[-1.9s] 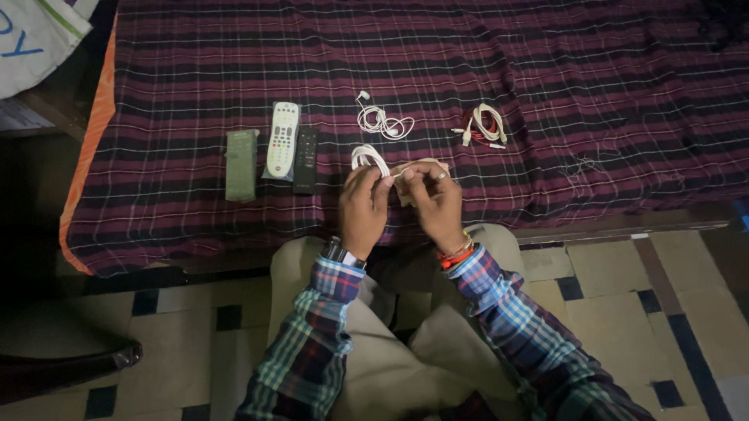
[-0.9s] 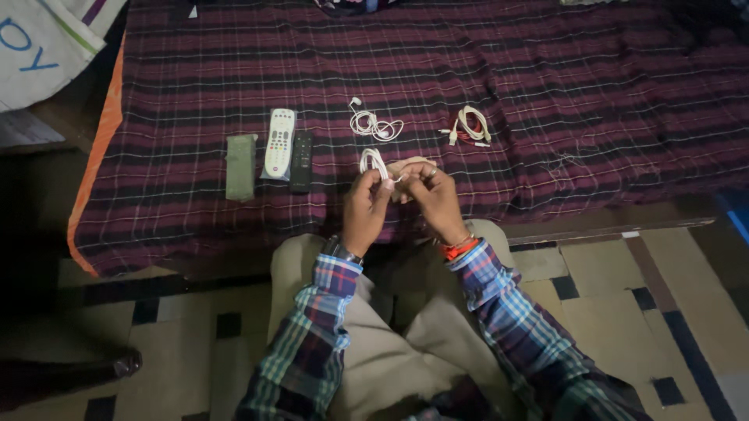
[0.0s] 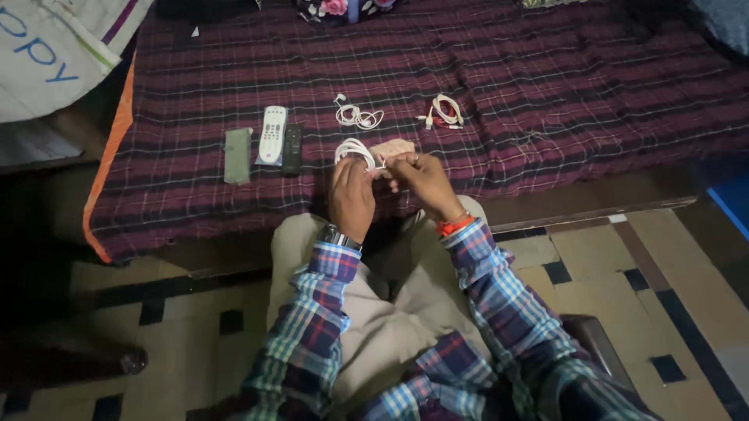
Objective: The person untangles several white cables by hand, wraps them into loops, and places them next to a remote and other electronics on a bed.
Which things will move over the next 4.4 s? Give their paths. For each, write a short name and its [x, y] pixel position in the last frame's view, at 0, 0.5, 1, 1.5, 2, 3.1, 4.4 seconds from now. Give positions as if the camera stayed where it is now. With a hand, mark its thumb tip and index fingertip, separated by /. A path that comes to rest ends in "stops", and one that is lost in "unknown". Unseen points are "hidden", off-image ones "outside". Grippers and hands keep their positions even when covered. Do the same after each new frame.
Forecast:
coiled white USB cable with twist tie: [356, 156] [372, 179] [400, 217] [388, 193] [403, 207] [390, 185] [389, 180]
left hand: [370, 171]/[366, 164] [379, 196]/[385, 192] [403, 207]/[409, 210] [402, 198]/[403, 190] [404, 201]/[411, 201] [408, 199]/[402, 190] [403, 194]/[400, 185]
right hand: [395, 163]/[386, 167] [406, 182]/[404, 184] [418, 219]/[416, 211] [414, 196]/[410, 185] [430, 200]/[416, 191] [421, 196]/[416, 189] [422, 197]/[410, 192]

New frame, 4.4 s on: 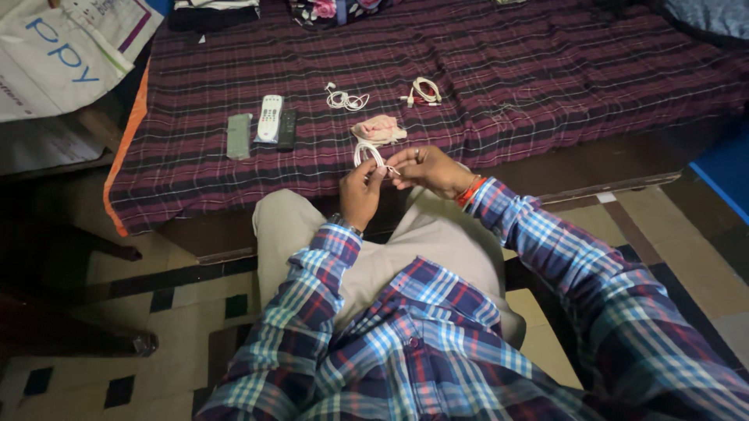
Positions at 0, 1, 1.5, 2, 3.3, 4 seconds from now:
right hand: [399, 169]/[390, 167] [400, 169]/[393, 168] [401, 154]/[387, 158] [394, 170]/[390, 163] [395, 157]/[397, 154] [390, 164]/[395, 159]

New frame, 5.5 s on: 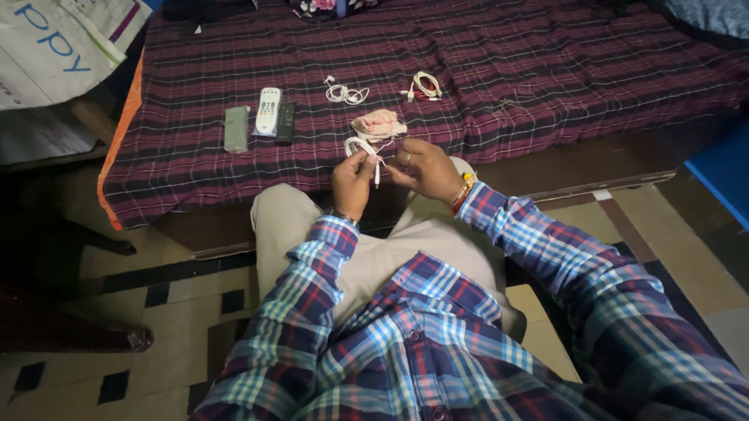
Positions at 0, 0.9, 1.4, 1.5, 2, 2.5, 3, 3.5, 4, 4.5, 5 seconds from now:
right hand: [390, 173]/[400, 165] [396, 159]/[392, 163] [399, 164]/[394, 151] [397, 160]/[395, 151] [399, 148]/[400, 166] [396, 161]/[394, 167] [400, 166]/[402, 157] [401, 141]/[395, 162] [400, 151]/[394, 160] [398, 158]/[405, 152] [396, 156]/[394, 166]

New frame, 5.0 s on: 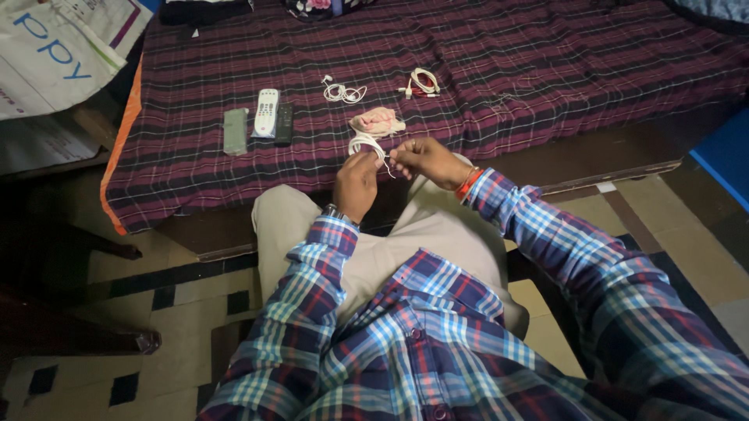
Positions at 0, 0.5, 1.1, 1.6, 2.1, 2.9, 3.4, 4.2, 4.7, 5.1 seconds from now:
coiled white USB cable with twist tie: [366, 147] [368, 146] [372, 150] [333, 142] [355, 145] [360, 146] [365, 146] stops
left hand: [377, 161]/[378, 157] [376, 161]/[379, 157] [377, 165]/[384, 158] [348, 152]/[347, 147] [365, 158]/[368, 155] [369, 160]/[371, 160] [374, 161]/[375, 162] [374, 157]/[373, 148] stops
right hand: [394, 154]/[392, 164] [395, 161]/[395, 149] [392, 162]/[399, 156] [432, 120]/[433, 121] [396, 144]/[392, 162] [398, 162]/[398, 153] [402, 145]/[404, 139] [388, 158]/[385, 157] [390, 156]/[385, 149] [391, 157]/[392, 147]

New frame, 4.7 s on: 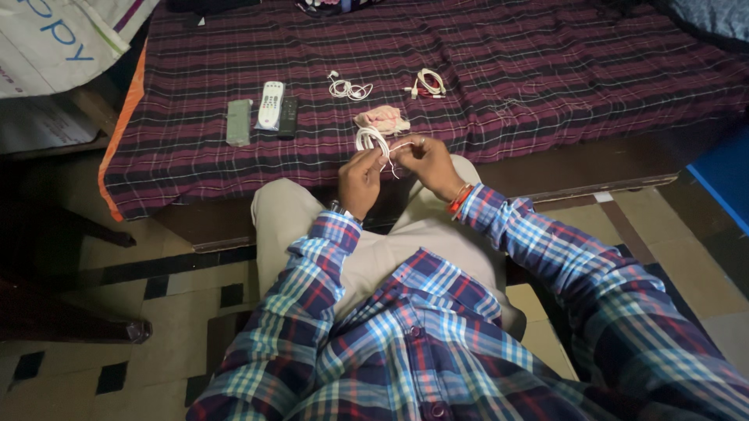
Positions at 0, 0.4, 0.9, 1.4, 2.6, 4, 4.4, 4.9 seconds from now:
coiled white USB cable with twist tie: [372, 141] [374, 142] [374, 143] [378, 145] [357, 142] [364, 143] [369, 143] [356, 141]
left hand: [384, 158]/[381, 149] [385, 158]/[383, 150] [385, 159]/[383, 151] [380, 163]/[385, 161] [366, 154]/[367, 152] [379, 153]/[378, 149] [381, 155]/[380, 152] [369, 154]/[371, 148]
right hand: [396, 154]/[391, 148] [397, 156]/[399, 146] [399, 158]/[398, 150] [411, 153]/[409, 162] [427, 135]/[429, 129] [390, 163]/[390, 161] [396, 154]/[405, 148] [419, 137]/[425, 134]

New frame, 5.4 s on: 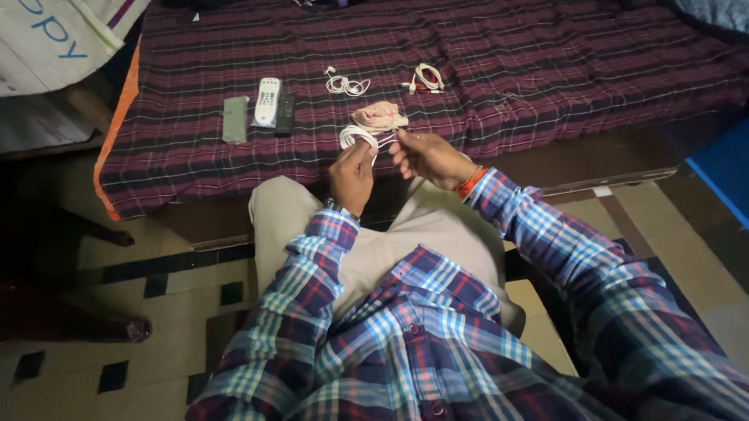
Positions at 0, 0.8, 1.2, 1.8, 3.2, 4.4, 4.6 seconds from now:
coiled white USB cable with twist tie: [358, 139] [360, 140] [359, 140] [361, 139] [362, 140] [384, 155] [378, 152]
left hand: [373, 147]/[371, 147] [374, 150]/[373, 146] [374, 150]/[370, 143] [375, 149]/[372, 149] [376, 150]/[374, 147] [388, 159]/[394, 151] [382, 155]/[387, 147]
right hand: [404, 133]/[394, 151] [396, 147]/[393, 154] [399, 158]/[392, 146] [399, 145]/[396, 158] [397, 149]/[397, 146] stops

